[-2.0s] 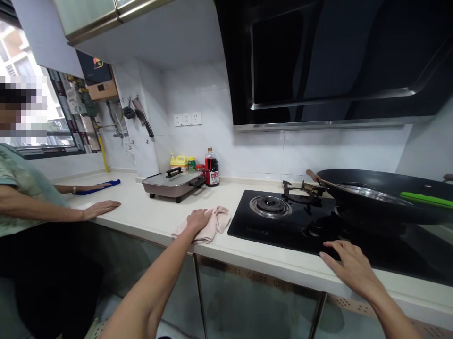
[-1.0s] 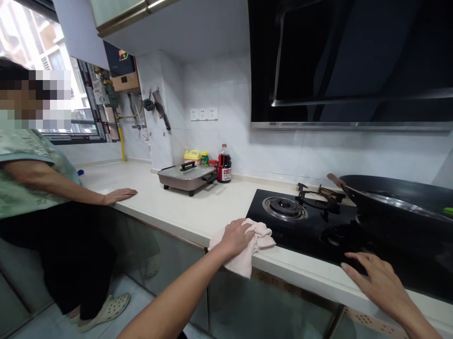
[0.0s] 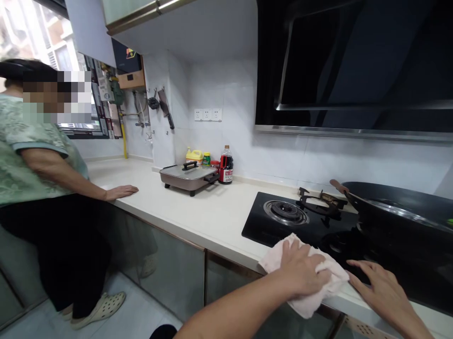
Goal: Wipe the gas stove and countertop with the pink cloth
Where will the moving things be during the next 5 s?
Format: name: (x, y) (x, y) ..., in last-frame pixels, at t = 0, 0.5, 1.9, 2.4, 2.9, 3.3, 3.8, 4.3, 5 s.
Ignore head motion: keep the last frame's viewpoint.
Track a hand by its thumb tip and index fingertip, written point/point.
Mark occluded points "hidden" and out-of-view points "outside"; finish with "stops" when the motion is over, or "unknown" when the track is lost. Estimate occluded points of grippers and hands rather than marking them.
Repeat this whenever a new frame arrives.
pink cloth: (306, 275) (296, 254) (254, 260) (282, 282) (210, 252) (228, 259) (293, 289) (299, 282) (304, 299)
left hand: (331, 272)/(325, 260) (304, 241)/(297, 238) (252, 258)/(250, 247) (282, 296)/(283, 272) (204, 253)/(209, 239) (231, 262)/(231, 243) (300, 306)/(301, 269) (331, 298)/(327, 278) (238, 225)/(240, 222)
right hand: (348, 273)/(347, 263) (348, 273)/(346, 264) (347, 273)/(345, 263) (347, 273)/(345, 263) (343, 270)/(341, 261) (341, 269)/(340, 261) (342, 269)/(341, 262) (329, 280)/(323, 268) (276, 277)/(282, 260)

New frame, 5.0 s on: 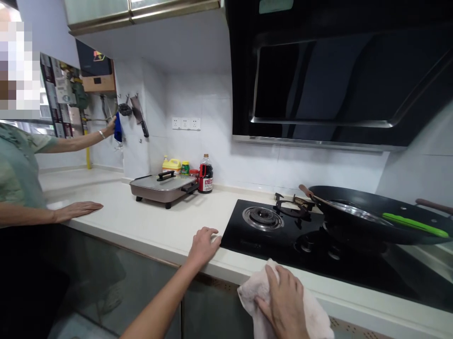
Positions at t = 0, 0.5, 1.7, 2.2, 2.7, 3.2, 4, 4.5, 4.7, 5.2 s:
pink cloth: (282, 306) (273, 301) (259, 301) (356, 316) (355, 292) (322, 292) (291, 267) (360, 288) (351, 287) (285, 274)
left hand: (218, 237)/(219, 234) (219, 239)/(218, 239) (220, 240)/(219, 242) stops
right hand: (256, 288)/(261, 268) (261, 291)/(263, 274) (251, 291)/(248, 270) (369, 301)/(360, 280) (352, 281)/(349, 263) (306, 262)/(313, 258) (281, 248)/(276, 243) (353, 263)/(353, 261) (335, 256)/(344, 259) (270, 261)/(272, 247)

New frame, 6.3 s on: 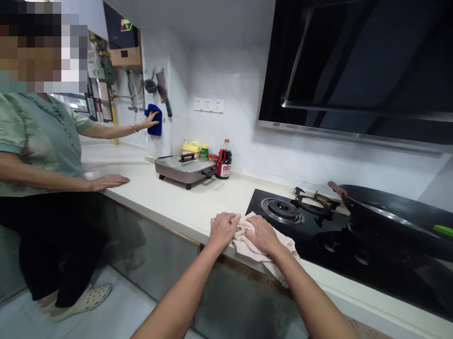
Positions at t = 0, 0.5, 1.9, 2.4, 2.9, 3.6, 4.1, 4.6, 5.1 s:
pink cloth: (258, 245) (310, 261) (394, 285) (400, 281) (406, 277) (354, 284) (302, 254) (288, 224) (305, 228)
left hand: (237, 217)/(237, 218) (238, 220)/(237, 223) (238, 223)/(236, 225) stops
right hand: (247, 231)/(244, 223) (303, 244)/(297, 237) (390, 262)/(394, 259) unknown

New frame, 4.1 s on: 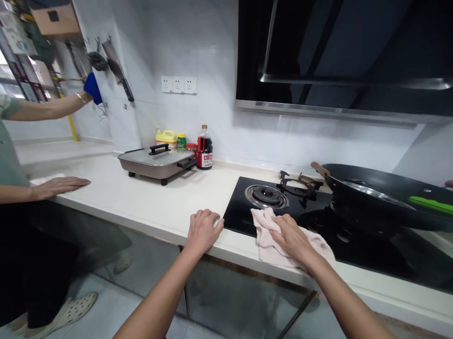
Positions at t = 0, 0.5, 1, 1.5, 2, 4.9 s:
pink cloth: (285, 242) (272, 211) (289, 214) (245, 208) (243, 228) hidden
left hand: (221, 220)/(219, 221) (219, 220)/(218, 221) (220, 220)/(220, 222) (221, 218)/(219, 214) (219, 214)/(218, 207) (220, 219)/(220, 221)
right hand: (273, 232)/(270, 225) (276, 207)/(269, 205) (293, 211)/(286, 206) (237, 204)/(234, 199) (233, 233)/(227, 225) unknown

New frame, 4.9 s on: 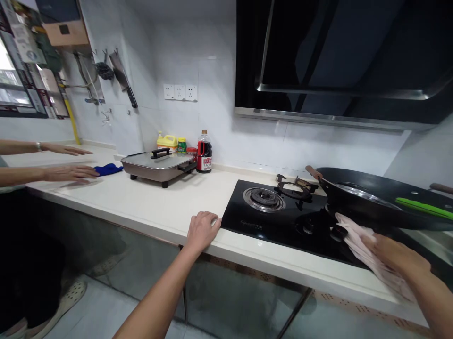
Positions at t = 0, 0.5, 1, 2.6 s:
pink cloth: hidden hidden (352, 265) (406, 286)

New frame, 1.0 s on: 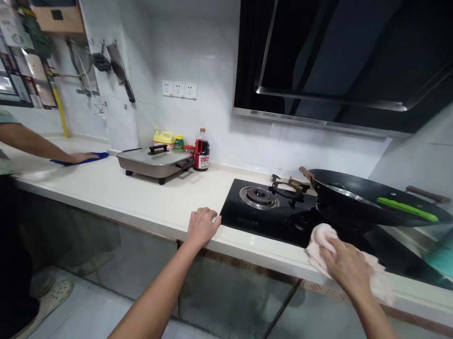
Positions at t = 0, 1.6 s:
pink cloth: (338, 258) (384, 276)
right hand: (323, 249)/(323, 240) (380, 270)/(375, 261)

